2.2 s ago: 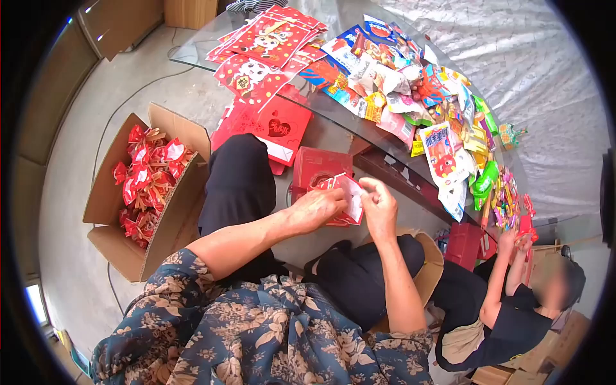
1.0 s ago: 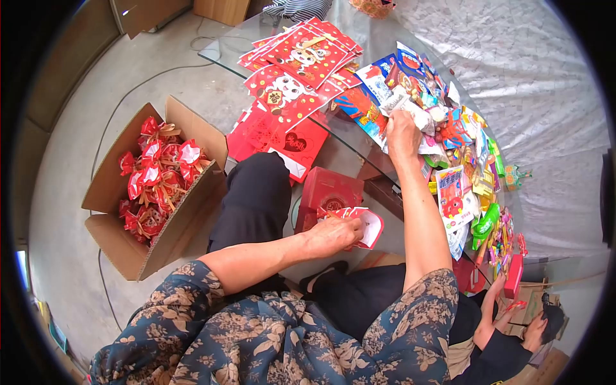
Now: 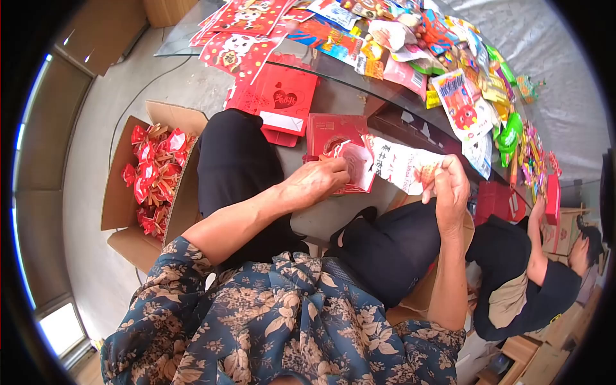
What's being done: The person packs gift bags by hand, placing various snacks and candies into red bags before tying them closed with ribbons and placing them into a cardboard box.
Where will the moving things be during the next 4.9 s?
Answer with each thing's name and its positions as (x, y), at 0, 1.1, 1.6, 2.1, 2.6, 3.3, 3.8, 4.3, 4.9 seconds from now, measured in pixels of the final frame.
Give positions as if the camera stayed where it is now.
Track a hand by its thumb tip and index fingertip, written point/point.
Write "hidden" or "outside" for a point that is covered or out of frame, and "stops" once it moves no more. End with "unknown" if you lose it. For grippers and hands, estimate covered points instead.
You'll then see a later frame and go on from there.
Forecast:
red drawstring gift bag with gold ribbon: (350, 166) (353, 174) (349, 169) (344, 170) (348, 159) (357, 163) (358, 158) (357, 151) (361, 150)
white snack packet: (404, 166) (353, 174) hidden hidden hidden hidden hidden hidden hidden
left hand: (337, 186)/(338, 182) (334, 197)/(341, 192) (340, 196)/(346, 191) (338, 189)/(341, 186) (353, 162)/(351, 155) (371, 154)/(365, 150) (361, 165)/(364, 180) (359, 160)/(364, 169) (356, 156)/(361, 163)
right hand: (440, 169)/(434, 172) (372, 168)/(377, 168) (353, 178)/(346, 174) (340, 180)/(338, 177) (392, 180)/(381, 182) (354, 167)/(339, 172) (361, 174)/(348, 181) (355, 179)/(340, 186) (344, 190)/(338, 203)

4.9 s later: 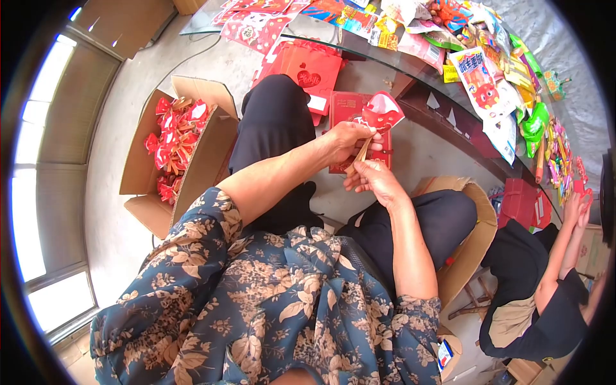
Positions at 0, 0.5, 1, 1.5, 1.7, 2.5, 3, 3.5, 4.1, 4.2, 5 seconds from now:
red drawstring gift bag with gold ribbon: (376, 121) (363, 115) (365, 116) (359, 116) (359, 116) (362, 115) (366, 115) (359, 114) stops
left hand: (372, 128)/(377, 136) (363, 115)/(368, 118) (366, 120)/(372, 126) (364, 112)/(369, 117) (364, 115)/(369, 121) (364, 117)/(371, 122) (361, 116)/(367, 121) (368, 120)/(374, 126) (365, 115)/(373, 120) (365, 114)/(372, 120) (361, 114)/(367, 118)
right hand: (356, 160)/(350, 174) (385, 151)/(379, 154) (353, 150)/(353, 154) (366, 157)/(361, 160) (372, 145)/(358, 150) (352, 158)/(347, 164) (355, 180)/(355, 184) (366, 136)/(364, 131) (368, 138)/(356, 139) (368, 136)/(356, 139) (354, 159)/(348, 167)

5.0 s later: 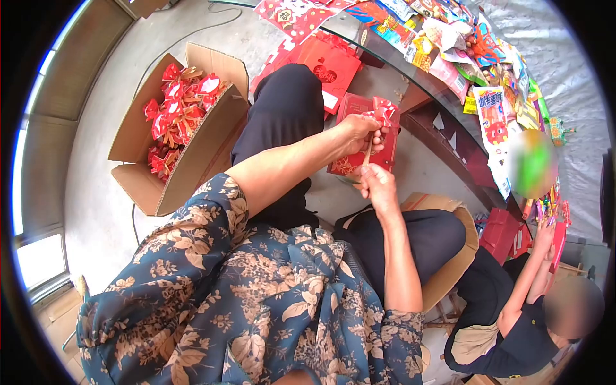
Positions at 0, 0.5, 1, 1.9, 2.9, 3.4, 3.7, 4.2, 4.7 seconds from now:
red drawstring gift bag with gold ribbon: (380, 123) (384, 139) (385, 148) (381, 156) (391, 156) (388, 157) (388, 157) (388, 158) (391, 164)
left hand: (379, 124)/(383, 129) (385, 142)/(388, 149) (387, 142)/(388, 146) (382, 160)/(381, 166) (391, 157)/(391, 157) (389, 154)/(392, 155) (388, 158)/(392, 153) (388, 158)/(390, 156) (389, 161)/(388, 160)
right hand: (364, 167)/(356, 173) (374, 187)/(368, 190) (363, 189)/(358, 194) (380, 176)/(380, 175) (401, 160)/(400, 155) (391, 158)/(394, 149) (389, 159)/(392, 151) (391, 159)/(393, 157) (396, 162)/(399, 164)

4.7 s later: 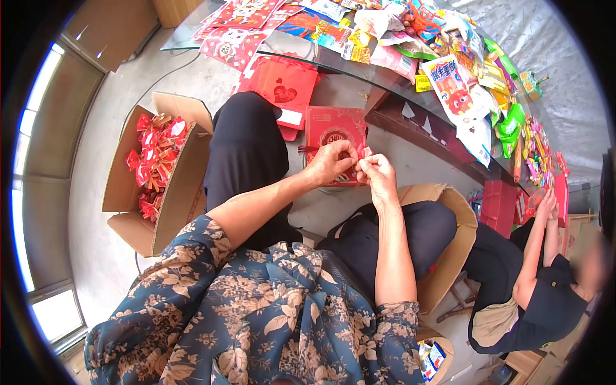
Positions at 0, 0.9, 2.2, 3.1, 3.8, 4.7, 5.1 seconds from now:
left hand: (353, 161)/(352, 160) (348, 164)/(349, 158) (347, 158)/(347, 158) (347, 163)/(350, 161) (335, 152)/(336, 152) stops
right hand: (361, 161)/(365, 162) (355, 164)/(362, 164) (353, 164)/(355, 162) (353, 166)/(355, 164) (359, 167)/(362, 167) (355, 170)/(357, 170) (354, 169)/(354, 169)

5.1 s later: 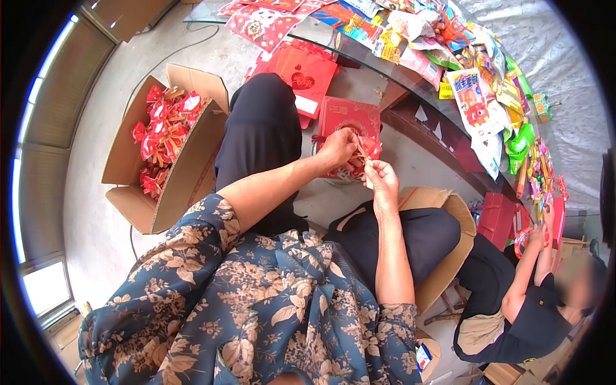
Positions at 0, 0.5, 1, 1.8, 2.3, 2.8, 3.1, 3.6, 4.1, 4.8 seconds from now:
left hand: (355, 145)/(355, 144) (356, 145)/(354, 144) (356, 146)/(356, 146) (357, 150)/(357, 147) (360, 157)/(362, 153) (355, 155)/(354, 152) (353, 155)/(353, 149) (360, 165)/(361, 163) (354, 154)/(358, 148) (360, 149)/(362, 145)
right hand: (370, 165)/(370, 164) (372, 168)/(370, 168) (372, 170)/(372, 169) (370, 169)/(378, 163) (374, 169)/(376, 167) (378, 169)/(381, 169) (379, 170)/(382, 171) (378, 156)/(378, 157) (367, 175)/(371, 176) (337, 332)/(339, 296)

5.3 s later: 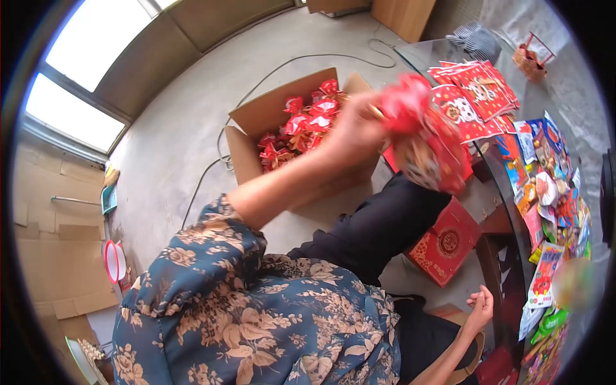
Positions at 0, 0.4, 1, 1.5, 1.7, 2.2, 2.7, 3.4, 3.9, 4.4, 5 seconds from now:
red drawstring gift bag with gold ribbon: (424, 135) (257, 91) (265, 113) (275, 117) (283, 116) (283, 116) (283, 116) hidden hidden hidden hidden
red drawstring gift bag with cartoon print: (462, 114) (462, 114) (462, 114) (462, 114) (462, 114) (462, 114) (462, 114) (462, 114) (505, 115) (490, 277) (474, 280)
left hand: (408, 120)/(413, 113) (259, 89)/(256, 83) (259, 107)/(254, 105) (270, 119)/(267, 117) (272, 126)/(271, 125) (276, 126)/(281, 125) (292, 99)/(294, 94) (493, 146)/(492, 134) (514, 131)/(510, 128) (479, 282)/(484, 280) (473, 282)/(476, 275)
right hand: (482, 293)/(481, 286) (475, 286)/(473, 280) (466, 290)/(464, 285) (458, 288)/(456, 283) (455, 288)/(453, 284) (449, 290)/(447, 286) (451, 288)/(449, 285) (450, 293)/(450, 291) (455, 289)/(455, 286) (495, 296)/(480, 274) (484, 288)/(478, 280)

